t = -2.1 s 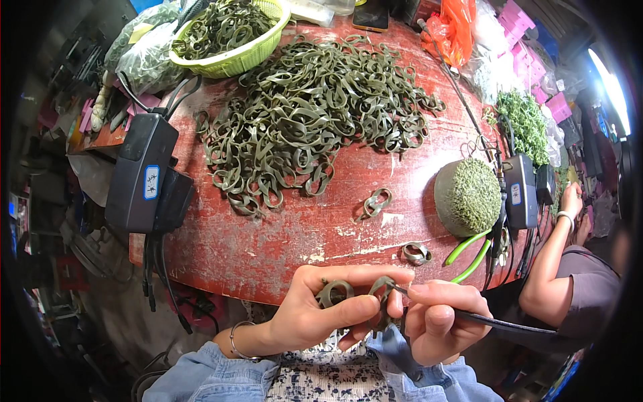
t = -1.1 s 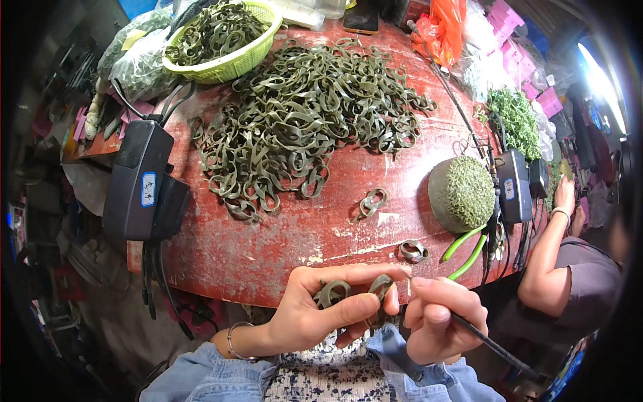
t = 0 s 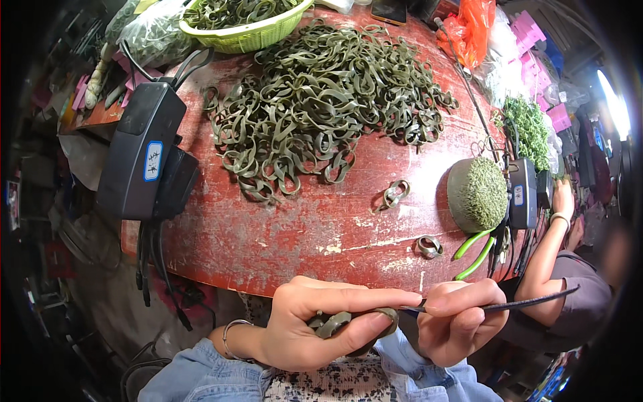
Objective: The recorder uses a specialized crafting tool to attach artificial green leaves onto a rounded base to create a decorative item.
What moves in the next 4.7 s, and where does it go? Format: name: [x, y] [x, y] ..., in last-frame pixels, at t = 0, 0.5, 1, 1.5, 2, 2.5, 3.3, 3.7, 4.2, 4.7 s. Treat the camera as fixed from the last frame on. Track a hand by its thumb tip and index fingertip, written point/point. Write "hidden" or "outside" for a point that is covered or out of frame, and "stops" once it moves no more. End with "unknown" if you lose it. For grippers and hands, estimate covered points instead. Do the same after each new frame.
long dark metal blade tool: [494, 307] [501, 288] [529, 275] [481, 310] [474, 304] [486, 306] [395, 256] [460, 276] [466, 311] [422, 306]
small bunch of olive green loops: [332, 325] [337, 295] [342, 291] [338, 290] [341, 290] [342, 284] [327, 254] [327, 261] [317, 323] [337, 282]
olive green twisted loop: [395, 194] [395, 194] [395, 194] [395, 194] [395, 194] [395, 194] [403, 197] [396, 253] [404, 314] [386, 258]
left hand: [380, 319]/[404, 299] [376, 282]/[400, 271] [379, 284]/[401, 278] [379, 287]/[399, 271] [383, 283]/[400, 274] [382, 278]/[401, 267] [349, 221]/[355, 225] [371, 257]/[377, 230] [388, 335]/[377, 291] [391, 283]/[386, 232]
right hand: [480, 323]/[439, 307] [472, 280]/[440, 276] [528, 270]/[480, 254] [456, 302]/[430, 271] [443, 301]/[414, 279] [452, 280]/[435, 252] [393, 215]/[406, 216] [422, 269]/[404, 270] [436, 323]/[418, 325] [389, 286]/[401, 275]

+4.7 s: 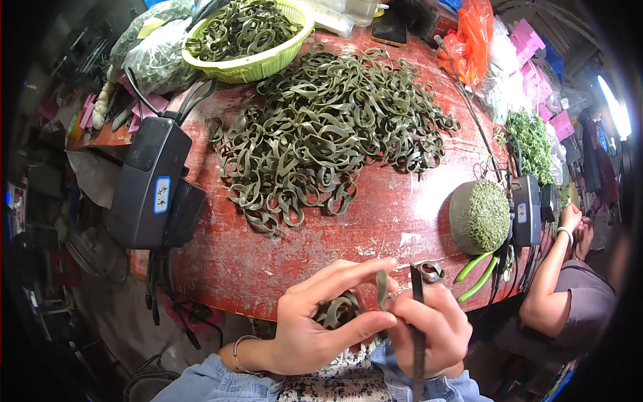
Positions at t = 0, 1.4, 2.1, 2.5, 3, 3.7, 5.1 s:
long dark metal blade tool: [418, 332] [482, 342] [491, 321] [492, 321] [494, 328] [489, 336] [487, 348]
small bunch of olive green loops: [337, 311] [351, 324] [355, 322] [357, 323] [358, 323] [357, 321] [352, 330]
olive green twisted loop: [383, 289] [401, 320] [403, 317] [407, 316] stops
left hand: [388, 312]/[384, 264] [394, 336]/[408, 297] [398, 333]/[412, 300] [398, 327]/[415, 292] [401, 325]/[411, 295] [400, 327]/[411, 294] [393, 318]/[411, 284]
right hand: [387, 313]/[398, 303] [438, 335]/[436, 309] [461, 316]/[437, 299] [459, 313]/[435, 298] [464, 323]/[439, 305] [461, 332]/[439, 312] [467, 347]/[439, 317]

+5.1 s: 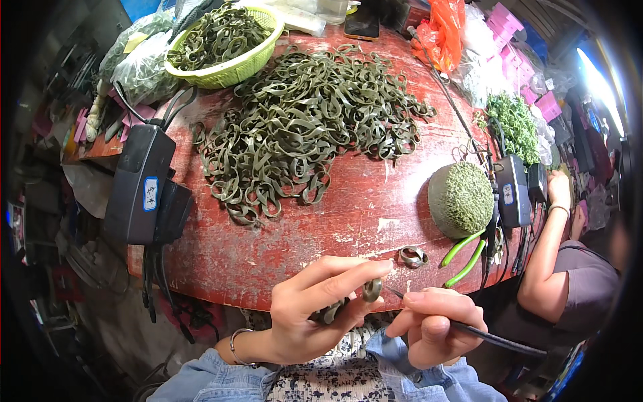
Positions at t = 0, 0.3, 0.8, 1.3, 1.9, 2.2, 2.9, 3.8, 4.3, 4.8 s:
long dark metal blade tool: [465, 328] [467, 325] [453, 335] [443, 335] [442, 334] [455, 323] [473, 288] [478, 284] [468, 232] [459, 332]
small bunch of olive green loops: [328, 313] [322, 314] [324, 312] [324, 315] [327, 315] [329, 308] [332, 327] [338, 321] [348, 310] [342, 314]
olive green twisted loop: [373, 290] [362, 307] [363, 297] [361, 298] [361, 294] [362, 288] [374, 314] [378, 305] [380, 296] [375, 293]
left hand: [370, 301]/[382, 264] [374, 304]/[382, 288] [371, 297]/[381, 283] [369, 295]/[380, 278] [365, 290]/[375, 271] [372, 285]/[381, 264] [382, 325]/[405, 288] [383, 322]/[404, 289] [379, 300]/[387, 289] [382, 293]/[386, 289]
right hand: [440, 326]/[412, 296] [446, 333]/[414, 300] [425, 343]/[397, 311] [424, 339]/[397, 306] [399, 320]/[391, 293] [424, 319]/[414, 289] [457, 303]/[416, 306] [447, 297]/[415, 297] [392, 269]/[381, 256] [417, 331]/[413, 305]

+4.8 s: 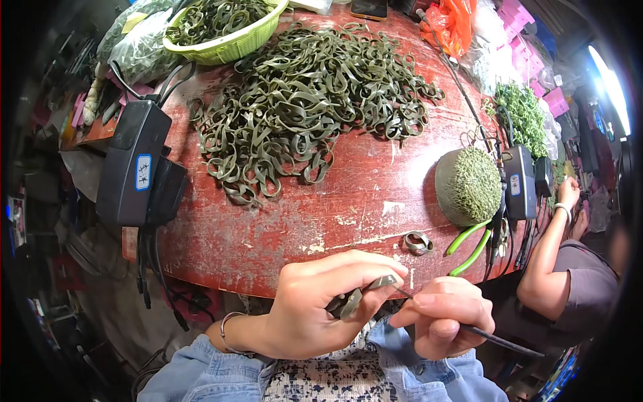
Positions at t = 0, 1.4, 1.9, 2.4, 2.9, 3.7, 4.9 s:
long dark metal blade tool: [470, 329] [391, 254] [380, 247] [402, 263] [398, 315] [393, 305] [446, 328]
small bunch of olive green loops: [345, 305] hidden [250, 250] [272, 260] [268, 296] [294, 267] [296, 294]
olive green twisted loop: hidden [315, 167] [314, 192] [321, 257] [329, 291] [341, 246] [350, 288]
left hand: [389, 283]/[393, 278] [360, 374]/[382, 366] [270, 232]/[277, 251] [318, 259]/[320, 258] [325, 299]/[318, 300] [347, 259]/[349, 227] [347, 303]/[364, 269]
right hand: [425, 327]/[423, 298] [359, 212]/[352, 195] [323, 210]/[329, 209] [367, 254]/[348, 256] [341, 326]/[355, 305] [348, 288]/[360, 268] [414, 339]/[399, 299]

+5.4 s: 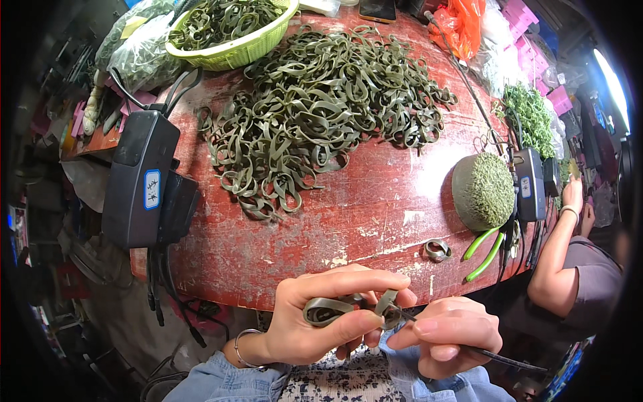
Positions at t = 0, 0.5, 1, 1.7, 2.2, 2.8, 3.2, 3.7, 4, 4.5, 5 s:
long dark metal blade tool: [472, 349] [474, 347] [454, 344] [487, 323] [491, 317] [494, 319] [494, 317] [495, 306] [495, 302] [497, 301] [502, 311]
small bunch of olive green loops: [328, 312] [328, 310] [332, 313] [336, 312] [339, 310] [341, 310] [342, 310] [346, 312] [347, 312] [347, 309] [352, 302]
olive green twisted loop: [388, 309] [388, 303] [392, 304] [398, 307] [405, 306] [408, 305] [407, 303] [413, 305] [413, 304] [413, 298] [417, 290]
left hand: [381, 318]/[392, 284] [383, 314]/[392, 282] [386, 314]/[395, 279] [393, 317]/[402, 286] [396, 319]/[412, 285] [398, 318]/[415, 283] [397, 314]/[417, 282] [399, 314]/[419, 287] [399, 313]/[420, 286] [400, 306]/[417, 278] [404, 299]/[416, 269]
right hand: [422, 355]/[427, 319] [436, 350]/[427, 318] [422, 338]/[429, 314] [471, 330]/[451, 298] [486, 323]/[458, 299] [486, 328]/[457, 298] [481, 326]/[454, 299] [496, 316]/[458, 299] [500, 309]/[458, 298] [489, 308]/[451, 297] [485, 314]/[458, 284]

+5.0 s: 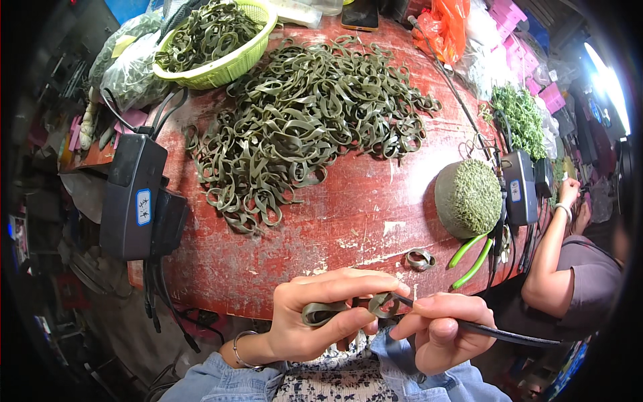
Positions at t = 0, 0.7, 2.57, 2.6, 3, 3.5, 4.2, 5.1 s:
long dark metal blade tool: [474, 327] [479, 258] [349, 291] [346, 294] [351, 287] [357, 291] [370, 286] [409, 308]
small bunch of olive green loops: [325, 313] [343, 315] hidden hidden hidden hidden hidden hidden
large pile of olive green loops: [299, 120] [299, 120] [299, 120] [299, 120] [299, 120] [304, 116] [340, 131] [340, 131]
left hand: [374, 311]/[388, 282] [385, 326]/[397, 291] outside [191, 3]/outside outside [249, 119]/[215, 110] [221, 165]/[215, 144] [339, 286]/[327, 238]
right hand: [452, 331]/[431, 297] [411, 270]/[400, 266] [312, 256]/[309, 252] [310, 258]/[307, 254] [313, 252]/[310, 249] [313, 261]/[311, 255] [333, 238]/[332, 231] [364, 297]/[367, 274]

